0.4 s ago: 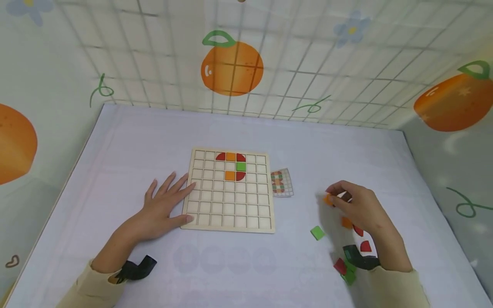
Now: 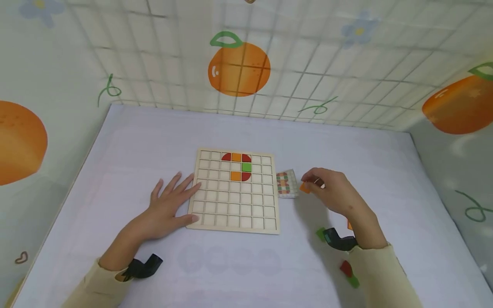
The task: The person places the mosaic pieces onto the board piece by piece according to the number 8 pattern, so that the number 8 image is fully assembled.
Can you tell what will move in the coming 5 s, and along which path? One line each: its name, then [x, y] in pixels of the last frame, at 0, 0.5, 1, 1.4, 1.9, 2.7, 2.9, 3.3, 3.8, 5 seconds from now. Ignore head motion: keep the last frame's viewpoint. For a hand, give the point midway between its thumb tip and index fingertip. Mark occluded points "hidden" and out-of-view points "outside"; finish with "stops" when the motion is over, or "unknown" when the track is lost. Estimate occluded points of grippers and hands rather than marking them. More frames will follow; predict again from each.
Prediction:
orange square tile: [306, 187] [318, 204] stops
green square tile: [320, 233] [320, 233] [318, 232] [272, 190] [225, 162] stops
right hand: [317, 183] [332, 200] [331, 233] [291, 190] [242, 160] [281, 162] [322, 182] [362, 223] [376, 228] [242, 171]

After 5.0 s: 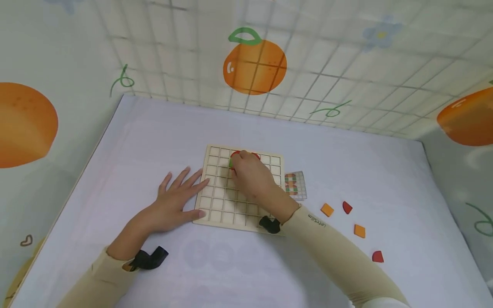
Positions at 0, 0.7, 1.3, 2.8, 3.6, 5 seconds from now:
orange square tile: [360, 231] [360, 231] [360, 231] hidden hidden [248, 181]
right hand: [252, 170] [248, 172] [271, 176] [363, 221] [352, 202] [269, 180]

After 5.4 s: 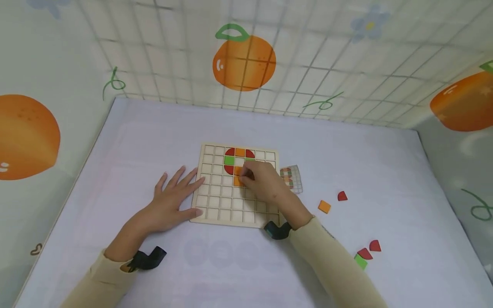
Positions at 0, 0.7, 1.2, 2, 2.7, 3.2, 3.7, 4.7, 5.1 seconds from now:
red quarter-circle tile: [342, 196] [346, 196] [348, 196] [312, 193] [249, 183] stops
green square tile: [360, 261] [360, 261] [360, 261] [360, 261] [360, 261] [360, 261] [360, 261] [356, 263] [354, 252]
right hand: [257, 178] [341, 190] [357, 197] [326, 187] [262, 179] [283, 185] [347, 217] [370, 257] [366, 249]

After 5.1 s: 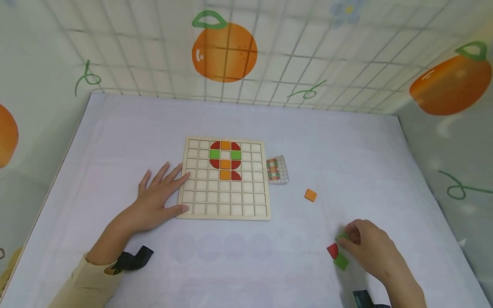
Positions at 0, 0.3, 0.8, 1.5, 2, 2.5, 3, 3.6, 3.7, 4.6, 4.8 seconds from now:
green square tile: [342, 237] [307, 210] [239, 184] stops
red quarter-circle tile: [333, 251] [333, 251] [333, 251] [333, 251] [333, 251] [332, 249] [325, 239] [265, 191] [255, 190] [235, 196] [234, 197]
right hand: [353, 233] [322, 207] [258, 181] [255, 182] [319, 199] [340, 237] [336, 232] [279, 190] [268, 189] [252, 196] [251, 196]

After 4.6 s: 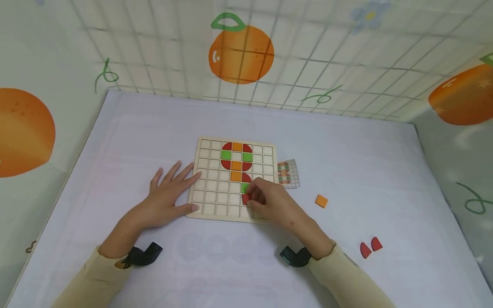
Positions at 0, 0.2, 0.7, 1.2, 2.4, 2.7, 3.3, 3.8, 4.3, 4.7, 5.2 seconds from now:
orange square tile: [321, 201] [321, 201] [321, 201] [321, 201] [299, 199] [249, 197] [233, 200] stops
green square tile: [349, 272] [349, 272] [349, 272] [349, 272] [349, 272] [349, 272] [349, 272] [349, 272] [349, 272] [345, 270] [324, 250]
right hand: [262, 199] [262, 200] [264, 201] [333, 212] [316, 197] [269, 195] [251, 196] [268, 197] [341, 232] [355, 266] [337, 249]

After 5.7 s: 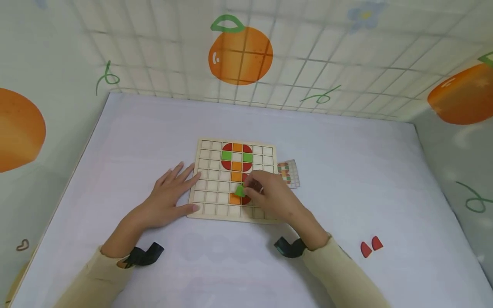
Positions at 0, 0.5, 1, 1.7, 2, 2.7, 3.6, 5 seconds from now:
green square tile: [240, 191] [224, 186] stops
red quarter-circle tile: [366, 250] [366, 250] [363, 245] [361, 240] [332, 221] [263, 184] [225, 177] [225, 176]
red quarter-circle tile: [377, 243] [377, 243] [377, 243] [372, 237] [342, 224] [295, 218] hidden [294, 217]
right hand: [261, 190] [243, 185] [317, 196] [368, 237] [338, 220] [278, 180] [242, 173] [308, 211]

